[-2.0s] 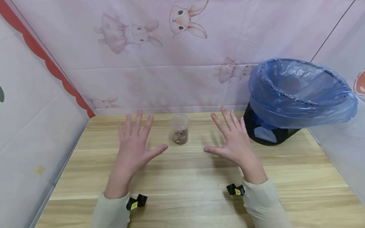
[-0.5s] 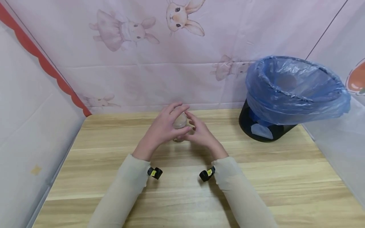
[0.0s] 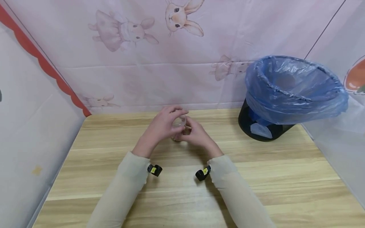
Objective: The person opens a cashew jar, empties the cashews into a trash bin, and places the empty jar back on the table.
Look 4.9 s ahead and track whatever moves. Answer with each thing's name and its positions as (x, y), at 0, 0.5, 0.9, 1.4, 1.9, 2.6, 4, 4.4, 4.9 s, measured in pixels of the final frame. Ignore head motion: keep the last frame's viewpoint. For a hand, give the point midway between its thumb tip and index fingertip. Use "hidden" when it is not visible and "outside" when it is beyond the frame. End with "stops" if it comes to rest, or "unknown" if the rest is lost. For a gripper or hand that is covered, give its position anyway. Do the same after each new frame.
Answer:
clear plastic cashew jar: (180, 130) (183, 131) (188, 130) (191, 133) (194, 139) (199, 144) stops
clear round jar lid: (179, 121) (178, 122) (178, 124) (179, 129) (180, 135) (185, 142) (182, 139) (180, 136) (182, 141)
left hand: (183, 119) (183, 121) (183, 123) (185, 127) (185, 134) (188, 144) (187, 139) (185, 135) (184, 144)
right hand: (173, 128) (175, 127) (179, 128) (184, 133) (186, 138) (191, 145) (190, 143) stops

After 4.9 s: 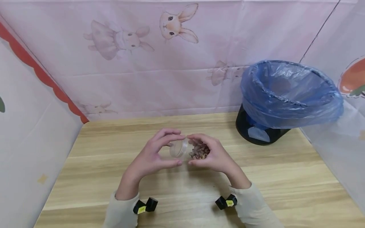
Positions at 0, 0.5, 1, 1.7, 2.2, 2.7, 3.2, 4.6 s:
left hand: (180, 151) (180, 149) (179, 148) (181, 147) (181, 146) (182, 143) (179, 141) (180, 149)

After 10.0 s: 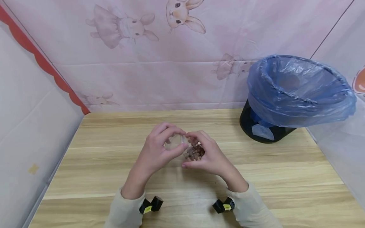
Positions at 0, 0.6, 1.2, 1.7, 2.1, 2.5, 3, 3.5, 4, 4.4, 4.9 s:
clear round jar lid: (175, 141) (176, 149) (176, 145) (176, 142) (178, 149) (178, 148) (176, 143) (177, 142) (176, 149) (176, 147) (176, 144)
left hand: (184, 140) (184, 151) (184, 146) (184, 142) (188, 148) (187, 148) (185, 142) (186, 141) (186, 151) (186, 148) (184, 144)

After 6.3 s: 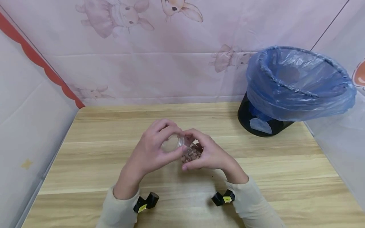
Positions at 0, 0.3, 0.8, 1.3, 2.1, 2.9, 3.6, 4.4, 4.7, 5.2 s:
clear round jar lid: (173, 142) (172, 142) (173, 140) (174, 149) (173, 146) (167, 140) (158, 134) (160, 135) (160, 137) (158, 140)
left hand: (182, 143) (181, 141) (182, 139) (187, 151) (184, 146) (176, 137) (163, 121) (165, 137) (163, 141) (162, 142)

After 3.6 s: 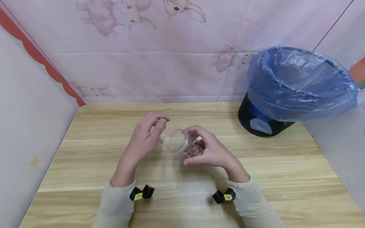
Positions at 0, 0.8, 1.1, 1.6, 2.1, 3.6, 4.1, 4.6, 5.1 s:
clear plastic cashew jar: (186, 145) (188, 144) (188, 143) (189, 143) (189, 143) (201, 140) (230, 150) (244, 160) (250, 164)
clear round jar lid: (160, 133) (161, 134) (161, 136) (159, 139) (156, 141) stops
left hand: (165, 120) (166, 137) (164, 141) (163, 141) (156, 141) (158, 141) (187, 126) (257, 91) (283, 91)
right hand: (182, 147) (183, 146) (184, 146) (184, 146) (184, 145) (195, 142) (223, 151) (237, 161) (243, 164)

